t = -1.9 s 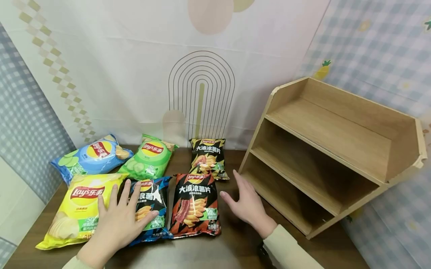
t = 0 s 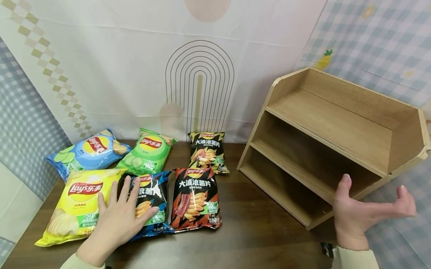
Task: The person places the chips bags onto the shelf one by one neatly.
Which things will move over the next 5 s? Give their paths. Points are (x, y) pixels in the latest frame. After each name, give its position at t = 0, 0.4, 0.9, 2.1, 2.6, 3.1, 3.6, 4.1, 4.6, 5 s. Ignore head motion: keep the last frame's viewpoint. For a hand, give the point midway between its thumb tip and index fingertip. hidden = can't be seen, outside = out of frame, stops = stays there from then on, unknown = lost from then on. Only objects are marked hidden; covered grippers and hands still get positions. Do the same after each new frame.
left hand: (150, 192) (151, 192) (151, 192) (144, 192) (141, 189) (140, 192) (141, 190) (138, 197) (139, 197) (138, 194)
right hand: (373, 183) (374, 172) (372, 173) stops

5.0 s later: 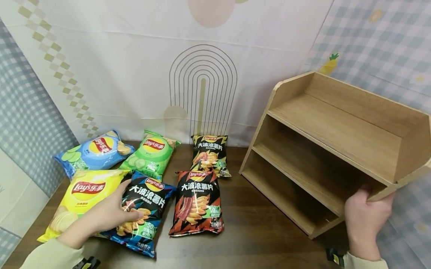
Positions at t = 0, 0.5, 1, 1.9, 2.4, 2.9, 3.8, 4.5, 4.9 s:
black and blue chips bag: (139, 211) (143, 195) (170, 189) (258, 187) (284, 176) (291, 172) (296, 166) (309, 171) (321, 175)
left hand: (138, 195) (134, 181) (162, 177) (249, 172) (274, 164) (282, 160) (274, 159) (286, 163) (299, 169)

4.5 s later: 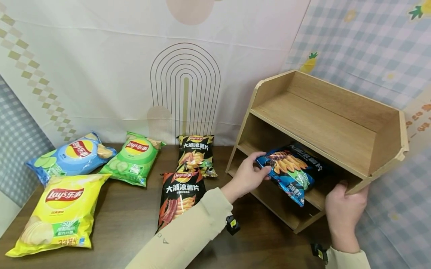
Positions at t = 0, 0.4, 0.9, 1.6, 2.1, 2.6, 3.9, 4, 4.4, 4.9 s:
black and blue chips bag: (292, 167) (303, 171) stops
black and red chips bag: (181, 197) (181, 197) (181, 197) (181, 197) (181, 197) (175, 210) (178, 207) stops
left hand: (270, 160) (282, 166) (282, 165) (266, 166) (208, 171) (174, 185) (174, 199) (174, 199) (175, 198) (179, 200)

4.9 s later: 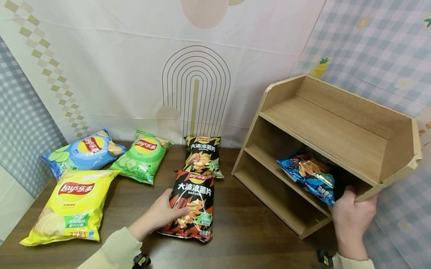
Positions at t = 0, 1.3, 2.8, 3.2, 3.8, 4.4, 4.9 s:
black and red chips bag: (191, 205) (212, 197) (273, 163) (272, 157) (274, 163) (278, 164) (276, 155)
left hand: (186, 199) (203, 185) (266, 155) (263, 144) (260, 166) (268, 161) (267, 146)

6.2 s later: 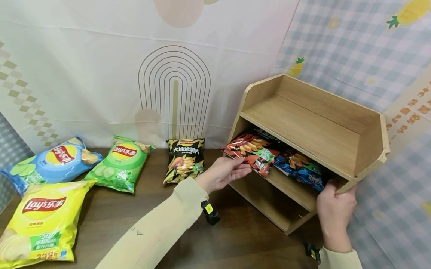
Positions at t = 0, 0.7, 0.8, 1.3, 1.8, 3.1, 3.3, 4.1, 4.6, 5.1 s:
left hand: (247, 160) (249, 160) (249, 160) (245, 156) (244, 155) (181, 156) (180, 157) (181, 166) (181, 167) (183, 172)

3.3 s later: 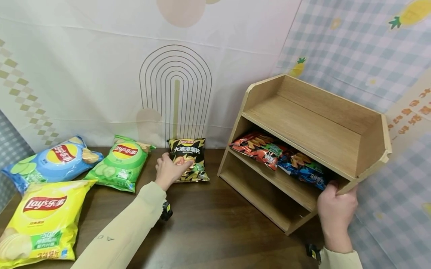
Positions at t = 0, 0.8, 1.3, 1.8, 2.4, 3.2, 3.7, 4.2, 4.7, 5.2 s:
black and gold chips bag: (187, 159) (188, 160) (188, 160) (186, 163) (179, 174) (181, 176) (189, 187) (188, 189) (201, 202) (223, 203)
left hand: (181, 157) (182, 165) (182, 167) (184, 171) (175, 176) (173, 174) (183, 183) (184, 189) (195, 198) (217, 198)

